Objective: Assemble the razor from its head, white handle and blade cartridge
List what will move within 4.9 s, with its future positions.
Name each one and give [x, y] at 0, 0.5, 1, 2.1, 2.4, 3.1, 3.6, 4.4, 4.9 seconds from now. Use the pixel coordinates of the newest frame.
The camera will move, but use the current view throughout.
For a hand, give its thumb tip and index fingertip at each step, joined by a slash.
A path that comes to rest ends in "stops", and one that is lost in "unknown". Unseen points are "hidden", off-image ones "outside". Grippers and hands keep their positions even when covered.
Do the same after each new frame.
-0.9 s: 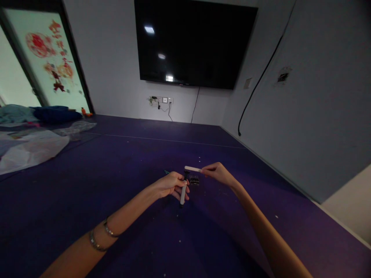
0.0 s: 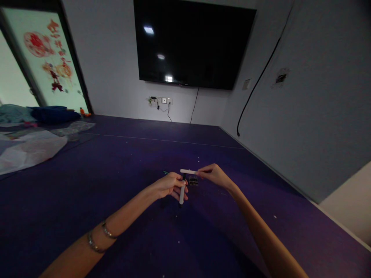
black and silver razor handle: [183, 192] [182, 192] [183, 190] [182, 185] [176, 173] [177, 173] [177, 176] stops
long white handle: [194, 172] [197, 168] [196, 168] [204, 159] [203, 159] [189, 195] [187, 197] stops
left hand: [187, 184]/[186, 184] [188, 185]/[187, 185] [188, 183]/[187, 184] [188, 179]/[188, 178] [180, 168]/[181, 167] [182, 169]/[183, 169] stops
right hand: [198, 173]/[198, 178] [200, 170]/[199, 174] [201, 170]/[201, 175] [205, 163]/[204, 158] [205, 161]/[202, 164] [188, 186]/[191, 187] [186, 188]/[189, 189] [197, 179]/[193, 178] [195, 180]/[193, 180]

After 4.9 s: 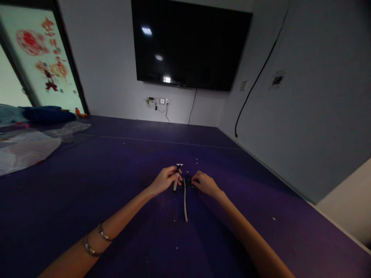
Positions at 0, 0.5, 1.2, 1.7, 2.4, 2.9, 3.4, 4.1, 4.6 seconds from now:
black and silver razor handle: [176, 179] [177, 180] [180, 184] [184, 183] stops
dark blade cartridge: [191, 180] [191, 180] [190, 170] [186, 168] stops
left hand: [182, 174]/[181, 173] [181, 175]/[182, 174] [185, 183]/[183, 179] [189, 187]/[184, 182] [189, 187]/[183, 183] [189, 187]/[183, 182] [189, 187]/[183, 183] [190, 187]/[184, 184] [191, 188]/[187, 187]
right hand: [194, 182]/[192, 183] [193, 179]/[192, 180] [195, 171]/[190, 169] [192, 170]/[187, 167] [190, 172]/[186, 168] [190, 172]/[186, 167] [190, 172]/[185, 169] [190, 173]/[188, 172] [190, 174]/[190, 173]

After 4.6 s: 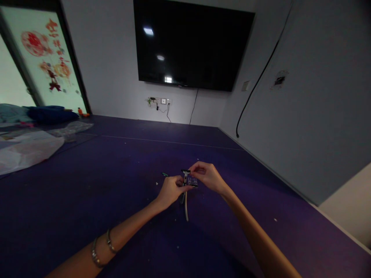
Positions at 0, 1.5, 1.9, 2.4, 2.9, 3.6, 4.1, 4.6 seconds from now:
black and silver razor handle: [185, 185] [179, 188] [179, 193] stops
dark blade cartridge: [186, 171] [178, 174] [179, 180] [179, 181] [179, 181] hidden hidden hidden
dark blade cartridge with green strip: [165, 175] [165, 175] [165, 175] [164, 174] [165, 174] [184, 168] [187, 170] [194, 166]
right hand: [191, 174]/[191, 173] [179, 189]/[181, 197] [178, 195]/[180, 198] [184, 184]/[188, 191] [193, 179]/[195, 186] [197, 169]/[194, 169] [192, 173]/[189, 171] [198, 169]/[197, 168]

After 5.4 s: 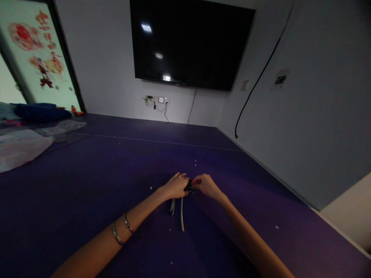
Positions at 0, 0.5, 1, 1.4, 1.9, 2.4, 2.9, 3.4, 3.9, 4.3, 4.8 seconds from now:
black and silver razor handle: [173, 205] [173, 205] [173, 205] [173, 205] [173, 200] [174, 199] [183, 189] [217, 186] [242, 197] [241, 197] [242, 200]
long white handle: [181, 210] [181, 210] [181, 210] [181, 210] [181, 210] [181, 210] [181, 210] [181, 210] [182, 203] [182, 203] [188, 197]
dark blade cartridge: hidden hidden hidden hidden [175, 184] [175, 183] [184, 172] [211, 170] [232, 182] [232, 184] hidden
left hand: [188, 193]/[190, 182] [189, 193]/[190, 184] [189, 193]/[190, 186] [191, 190]/[192, 177] [177, 199]/[170, 199] [175, 204]/[171, 203] [185, 194]/[182, 196] [193, 198]/[186, 201] [184, 201]/[179, 204] [183, 201]/[179, 204] [188, 195]/[184, 200]
right hand: [195, 185]/[190, 185] [195, 185]/[190, 185] [194, 185]/[190, 186] [199, 180]/[194, 180] [194, 183]/[189, 184] [192, 187]/[187, 188] [185, 181]/[185, 178] [214, 180]/[213, 178] [241, 192]/[239, 195] [241, 193]/[239, 195] [228, 181]/[227, 183]

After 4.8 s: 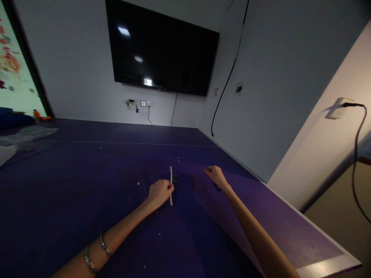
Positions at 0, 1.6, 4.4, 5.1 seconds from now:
long white handle: [171, 186] [222, 184] stops
clear blade cartridge tray: [175, 179] [172, 180] hidden [225, 180]
left hand: [172, 186]/[169, 191] [172, 185]/[173, 176] [157, 180]/[160, 176] [137, 181]/[138, 177]
right hand: [204, 171]/[204, 173] [218, 178]/[219, 180] unknown

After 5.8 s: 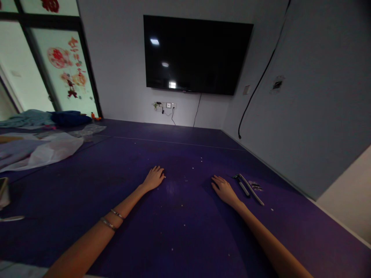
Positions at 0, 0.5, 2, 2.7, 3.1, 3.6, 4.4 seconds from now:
black and silver razor handle: [243, 188] [243, 188] [241, 181] [207, 172] [201, 176] [177, 180] [179, 179]
dark blade cartridge: [237, 177] [237, 177] [233, 174] [200, 163] [197, 165] [189, 167] [179, 170]
left hand: [163, 175]/[164, 170] [163, 174]/[163, 170] [173, 166]/[174, 166] [209, 169]/[205, 178] [202, 170]/[198, 178] [178, 176]/[176, 178] [181, 180]/[176, 184]
right hand: [213, 184]/[211, 178] [214, 182]/[213, 176] [242, 187]/[240, 188] [212, 180]/[209, 178] [207, 181]/[205, 180] [234, 183]/[232, 185] [252, 190]/[256, 196]

